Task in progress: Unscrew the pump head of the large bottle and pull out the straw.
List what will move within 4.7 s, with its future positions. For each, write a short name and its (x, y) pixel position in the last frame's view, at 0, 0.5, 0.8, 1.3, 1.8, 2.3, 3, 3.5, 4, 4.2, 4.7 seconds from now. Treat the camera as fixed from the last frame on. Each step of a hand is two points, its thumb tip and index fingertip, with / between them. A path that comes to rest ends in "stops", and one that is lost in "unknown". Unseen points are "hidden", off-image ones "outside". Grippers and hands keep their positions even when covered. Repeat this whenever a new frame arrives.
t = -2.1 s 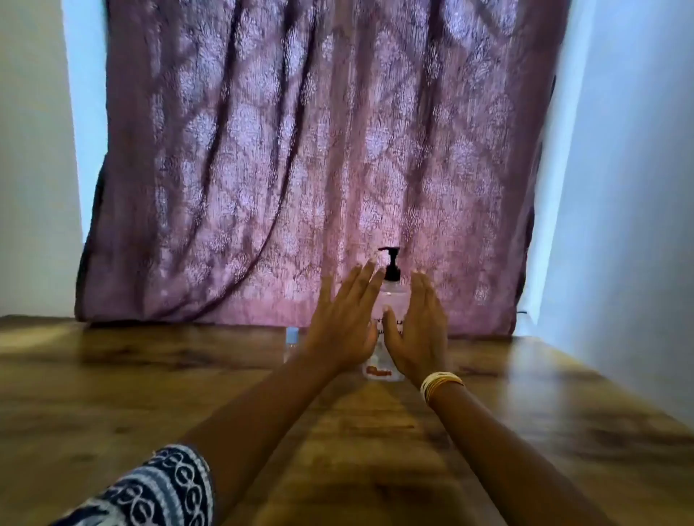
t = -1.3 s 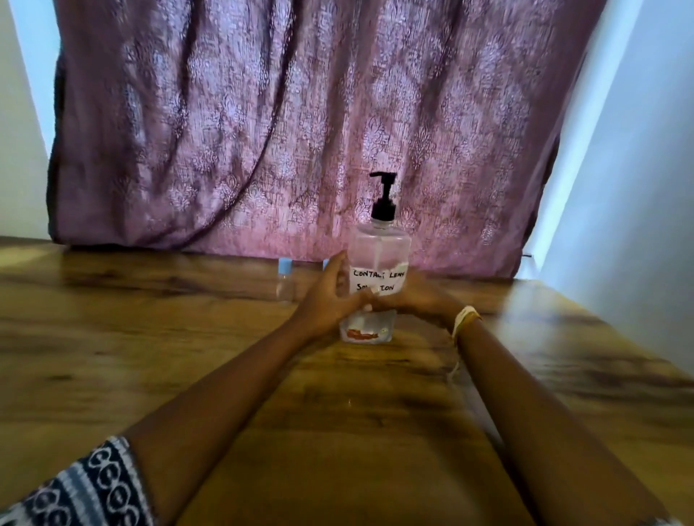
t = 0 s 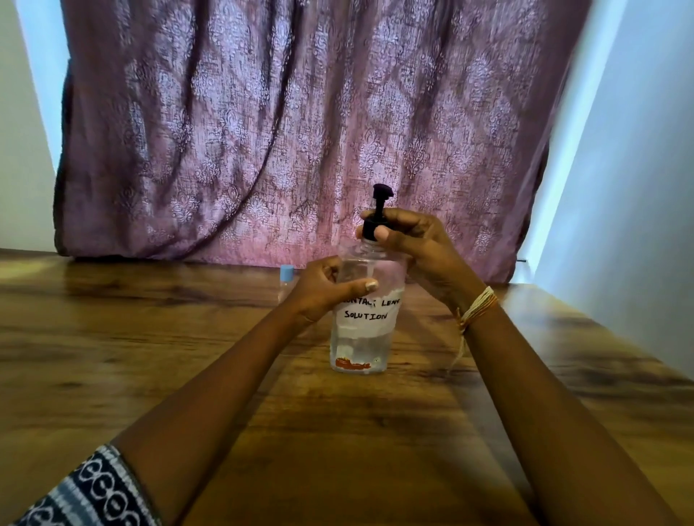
black pump head with straw: (376, 223) (379, 221) (379, 218) (379, 218) (378, 217) (379, 215) (377, 217) (378, 215) (388, 182) (406, 142) (494, 60)
left hand: (373, 285)/(373, 266) (378, 284)/(375, 262) (375, 282)/(376, 262) (379, 281)/(378, 261) (379, 280)/(379, 258) (380, 279)/(380, 257) (379, 283)/(380, 264) (378, 277)/(374, 251) (390, 230)/(373, 206) (394, 225)/(376, 191) (393, 219)/(375, 180)
right hand: (375, 234)/(365, 213) (374, 227)/(380, 202) (364, 226)/(390, 195) (362, 226)/(385, 192) (368, 225)/(385, 194) (367, 223)/(390, 192) (381, 217)/(388, 193) (368, 225)/(372, 206) (378, 179)/(376, 167) (397, 129)/(396, 125) (499, 27)/(494, 38)

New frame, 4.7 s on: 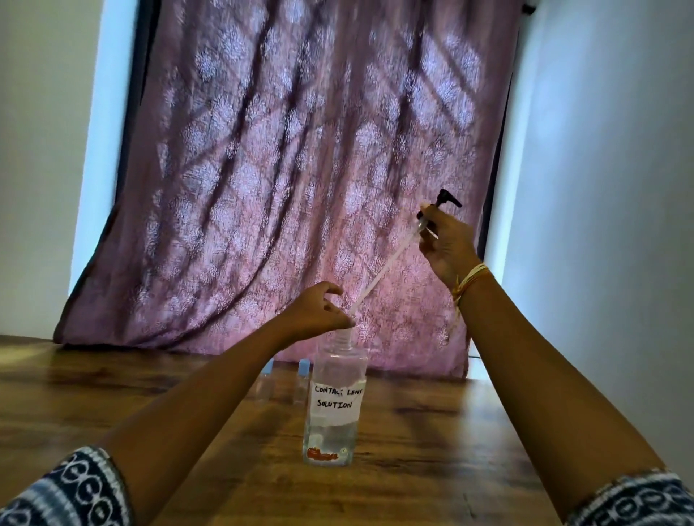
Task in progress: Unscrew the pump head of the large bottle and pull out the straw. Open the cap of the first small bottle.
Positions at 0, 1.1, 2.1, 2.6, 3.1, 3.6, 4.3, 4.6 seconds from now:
large clear labeled bottle: (335, 399) (339, 394) (418, 397) stops
black pump head with straw: (415, 231) (447, 446) (459, 462) stops
small clear bottle: (301, 388) (301, 388) (301, 388) (301, 388) (299, 387) (299, 422) (302, 429) (303, 430)
small light blue cap: (304, 367) (304, 367) (304, 367) (304, 367) (303, 368) (301, 397) (304, 397) (305, 402)
left hand: (355, 325)/(344, 295) (341, 437)/(332, 397) (414, 446)/(387, 396) (284, 413)/(290, 407) (274, 412)/(278, 405) (308, 420)/(302, 404) (307, 430)/(309, 422) (307, 435)/(309, 424)
right hand: (419, 211)/(417, 215) (416, 420)/(439, 423) (473, 420)/(471, 427) (350, 390)/(348, 395) (290, 389)/(304, 380) (287, 433)/(291, 427) (295, 400)/(299, 395) (305, 406)/(297, 385)

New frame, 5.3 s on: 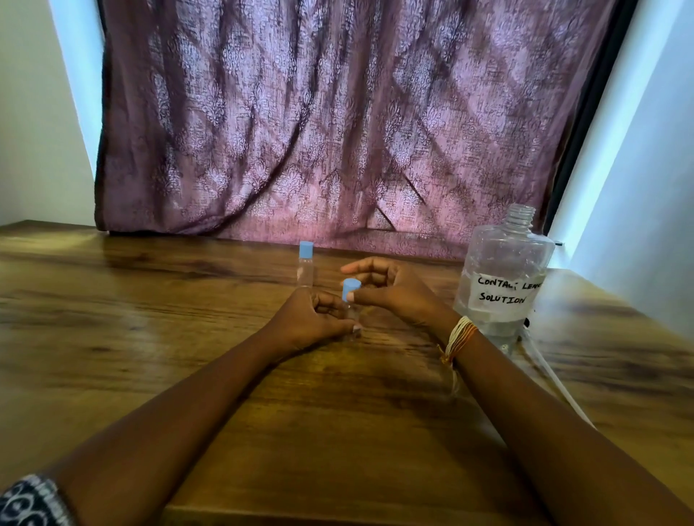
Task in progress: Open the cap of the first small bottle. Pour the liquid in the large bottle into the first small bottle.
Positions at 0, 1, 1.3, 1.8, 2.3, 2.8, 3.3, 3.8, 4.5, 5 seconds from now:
large clear labeled bottle: (499, 286) (499, 286) (499, 286) (499, 286) (496, 286) (445, 273) (421, 271) (425, 283) (427, 277) (428, 274)
small light blue cap: (351, 290) (376, 279) (386, 304) stops
left hand: (356, 328)/(353, 315) (358, 328)/(354, 315) (358, 328)/(355, 312) (367, 339)/(367, 319) (368, 337)/(367, 317) (365, 313)/(366, 294) (364, 314)/(366, 297) (366, 312)/(370, 302) stops
right hand: (350, 298)/(343, 271) (374, 284)/(378, 279) (382, 310)/(382, 291) (415, 302)/(414, 290) (499, 253)/(526, 227) (424, 249)/(449, 222) (393, 294)/(407, 241) (385, 303)/(392, 258) (387, 294)/(387, 259) (390, 289)/(385, 259)

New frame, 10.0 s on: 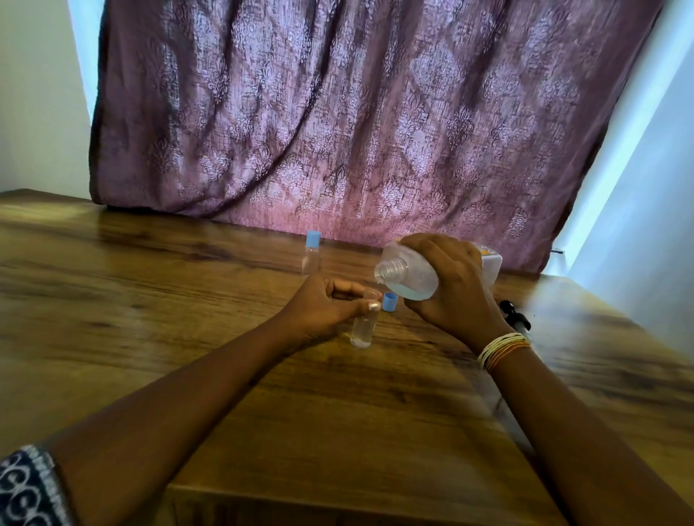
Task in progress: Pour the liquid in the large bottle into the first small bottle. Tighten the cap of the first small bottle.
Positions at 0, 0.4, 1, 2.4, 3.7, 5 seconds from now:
large clear labeled bottle: (438, 269) (453, 269) (468, 269) (463, 257) stops
small light blue cap: (389, 302) (389, 302) (389, 302) (393, 294) (376, 289) (371, 293)
left hand: (374, 307)/(377, 299) (375, 308)/(377, 299) (373, 307)/(378, 299) (373, 305)/(378, 296) (370, 322)/(376, 310) (369, 325)/(373, 311)
right hand: (398, 284)/(401, 246) (429, 259)/(462, 221) (449, 294)/(456, 260) (389, 293)/(371, 276) (369, 297)/(368, 277) (375, 300)/(379, 257)

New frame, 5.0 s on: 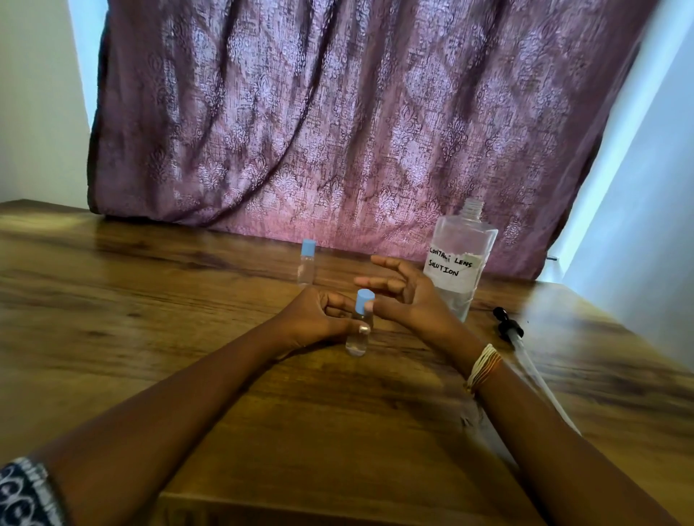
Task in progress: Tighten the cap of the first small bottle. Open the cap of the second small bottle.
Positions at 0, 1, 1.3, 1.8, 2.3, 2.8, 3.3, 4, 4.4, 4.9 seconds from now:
small clear bottle: (359, 332) (361, 330) (356, 325) (361, 301) (356, 280) (355, 275) (355, 275) (355, 275) (355, 275) hidden
small light blue cap: (364, 300) (369, 300) (361, 294) (367, 276) (363, 256) stops
small clear bottle: (306, 270) (306, 270) (306, 270) (306, 270) (306, 270) (304, 266) (338, 309) (350, 320) stops
small light blue cap: (308, 248) (308, 248) (308, 248) (308, 248) (308, 248) (306, 248) (342, 283) (354, 288) stops
left hand: (363, 332)/(367, 318) (365, 331)/(370, 316) (362, 324)/(360, 305) (341, 307)/(341, 293) (320, 290)/(327, 288) (287, 281)/(298, 273) (352, 309)/(345, 301) (357, 322)/(360, 312) (355, 325)/(358, 315) (355, 330)/(358, 313)
right hand: (368, 307)/(372, 265) (362, 306)/(362, 282) (357, 327)/(360, 288) (355, 308)/(359, 291) (349, 295)/(366, 280) (303, 266)/(303, 269) (330, 322)/(343, 298) (340, 295)/(346, 284) (344, 301)/(349, 270) (351, 305)/(349, 270)

